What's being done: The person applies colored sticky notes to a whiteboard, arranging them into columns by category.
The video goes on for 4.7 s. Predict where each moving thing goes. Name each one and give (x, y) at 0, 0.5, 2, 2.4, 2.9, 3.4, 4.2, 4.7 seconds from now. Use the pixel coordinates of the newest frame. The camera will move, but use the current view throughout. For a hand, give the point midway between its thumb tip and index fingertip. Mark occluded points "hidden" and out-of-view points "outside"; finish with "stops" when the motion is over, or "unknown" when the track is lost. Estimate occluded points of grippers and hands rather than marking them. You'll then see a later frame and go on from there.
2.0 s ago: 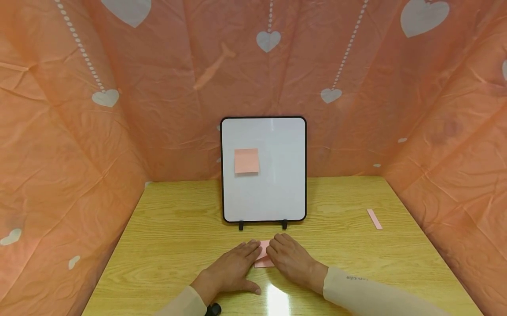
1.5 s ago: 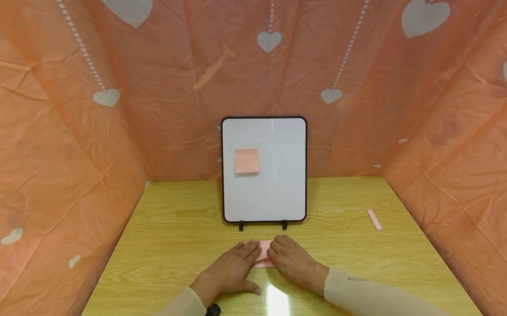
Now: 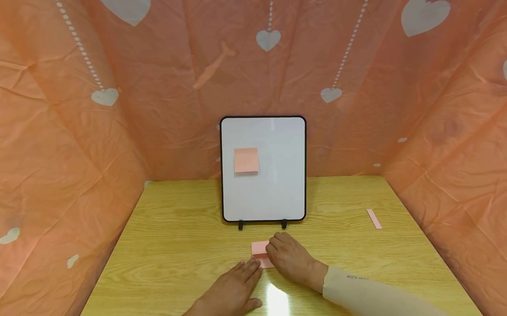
pink square sticky note: (261, 248) (261, 247) (264, 239) (264, 237) (264, 205) (253, 192) (246, 186) (245, 186)
right hand: (268, 253) (268, 248) (270, 234) (269, 230) (269, 210) (259, 199) (253, 192) (252, 192)

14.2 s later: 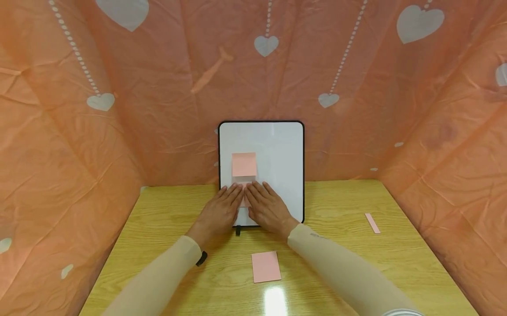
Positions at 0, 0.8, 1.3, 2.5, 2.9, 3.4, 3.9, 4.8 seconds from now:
pink square sticky note pad: (266, 266) (266, 266) (266, 266) (266, 266) (266, 266) (267, 262) (262, 262) (235, 263)
narrow pink sticky tab pad: (372, 223) (372, 223) (372, 223) (372, 223) (372, 223) (370, 217) (372, 221) (321, 236)
left hand: (238, 201) (233, 205) (232, 208) (270, 253) (277, 275) (276, 284) (271, 283) (240, 280)
right hand: (245, 199) (252, 201) (254, 204) (305, 213) (332, 215) (361, 226) (365, 231) (316, 251)

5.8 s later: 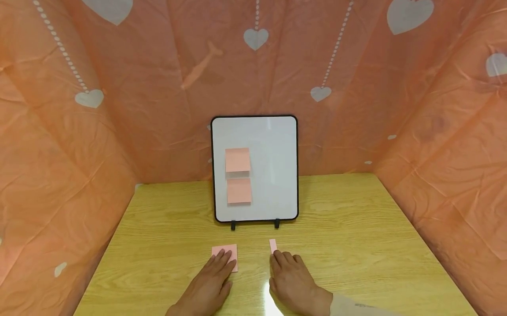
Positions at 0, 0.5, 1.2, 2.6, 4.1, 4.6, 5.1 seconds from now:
left hand: (230, 272) (230, 272) (249, 261) (266, 266) (266, 266) unknown

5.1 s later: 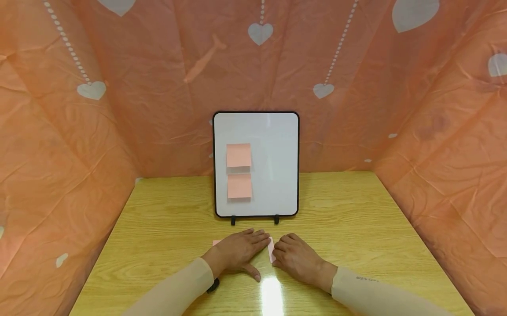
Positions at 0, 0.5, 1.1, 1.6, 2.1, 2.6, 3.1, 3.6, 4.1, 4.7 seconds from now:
narrow pink sticky tab: (271, 249) (271, 248) (271, 246) (271, 242) stops
right hand: (271, 261) (272, 258) (273, 254) (272, 248) (271, 245) (272, 246) (272, 245) (272, 241) (274, 239) (274, 235)

